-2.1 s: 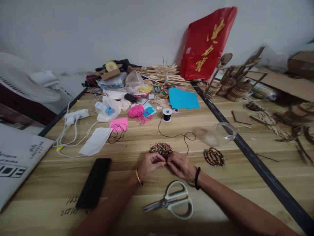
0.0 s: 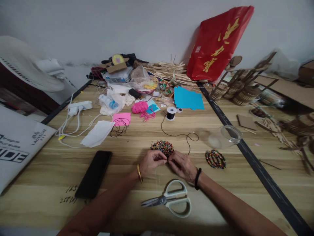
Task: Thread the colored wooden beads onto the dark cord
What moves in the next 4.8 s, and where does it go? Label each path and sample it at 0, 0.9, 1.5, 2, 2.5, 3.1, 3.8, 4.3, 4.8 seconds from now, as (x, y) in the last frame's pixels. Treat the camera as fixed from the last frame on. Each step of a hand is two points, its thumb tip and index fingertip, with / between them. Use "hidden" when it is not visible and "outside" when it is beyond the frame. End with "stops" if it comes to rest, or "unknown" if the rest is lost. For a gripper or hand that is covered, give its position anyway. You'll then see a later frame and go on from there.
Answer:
right hand: (170, 162)/(169, 164) (168, 165)/(170, 165) (169, 165)/(168, 166) (168, 167)/(168, 166) (168, 174)/(171, 173) (169, 166)/(167, 165) (172, 156)/(172, 159) stops

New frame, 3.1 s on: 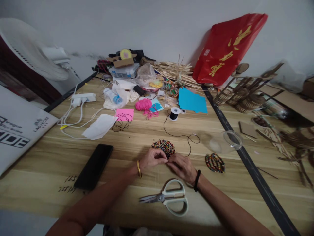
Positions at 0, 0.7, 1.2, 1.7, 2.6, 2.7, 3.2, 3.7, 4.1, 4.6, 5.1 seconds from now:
right hand: (169, 164)/(167, 164) (173, 155)/(173, 158) (173, 155)/(173, 157) (174, 155)/(173, 158) (171, 160)/(170, 162) stops

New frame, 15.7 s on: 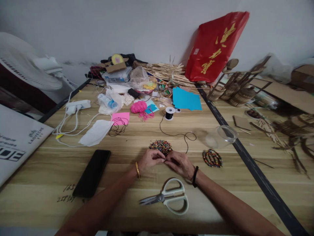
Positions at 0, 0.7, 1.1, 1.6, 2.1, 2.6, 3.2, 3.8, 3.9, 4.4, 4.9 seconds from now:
left hand: (166, 162)/(165, 160) (167, 163)/(164, 162) (167, 162)/(164, 162) (167, 162)/(164, 161) (162, 152)/(160, 154) (161, 157)/(162, 159) (161, 159)/(163, 158) (161, 158)/(164, 159) (161, 158)/(164, 159) (163, 156)/(162, 156) (165, 158)/(163, 156)
right hand: (166, 162)/(167, 163) (166, 164)/(166, 164) (166, 170)/(171, 169) (167, 162)/(166, 164) (169, 158)/(168, 160) (169, 156)/(169, 158) (171, 153)/(171, 155) (179, 153)/(179, 154) (179, 153)/(180, 154) (169, 159)/(167, 160) (169, 159)/(167, 159)

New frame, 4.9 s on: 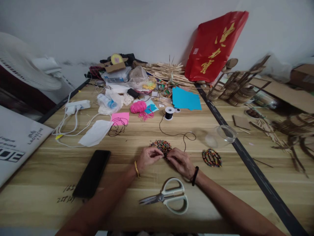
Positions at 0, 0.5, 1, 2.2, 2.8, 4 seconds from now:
small wooden bead: (163, 155) (163, 156) (164, 157) (165, 162) hidden hidden
left hand: (164, 158)/(163, 156) (164, 159)/(162, 158) (164, 160)/(164, 159) (167, 163)/(164, 163) (169, 172)/(167, 174) (176, 183)/(175, 185)
right hand: (169, 159)/(167, 159) (170, 158)/(168, 160) (169, 159)/(167, 161) (168, 163)/(165, 164) (182, 144)/(175, 139) (175, 150)/(173, 152)

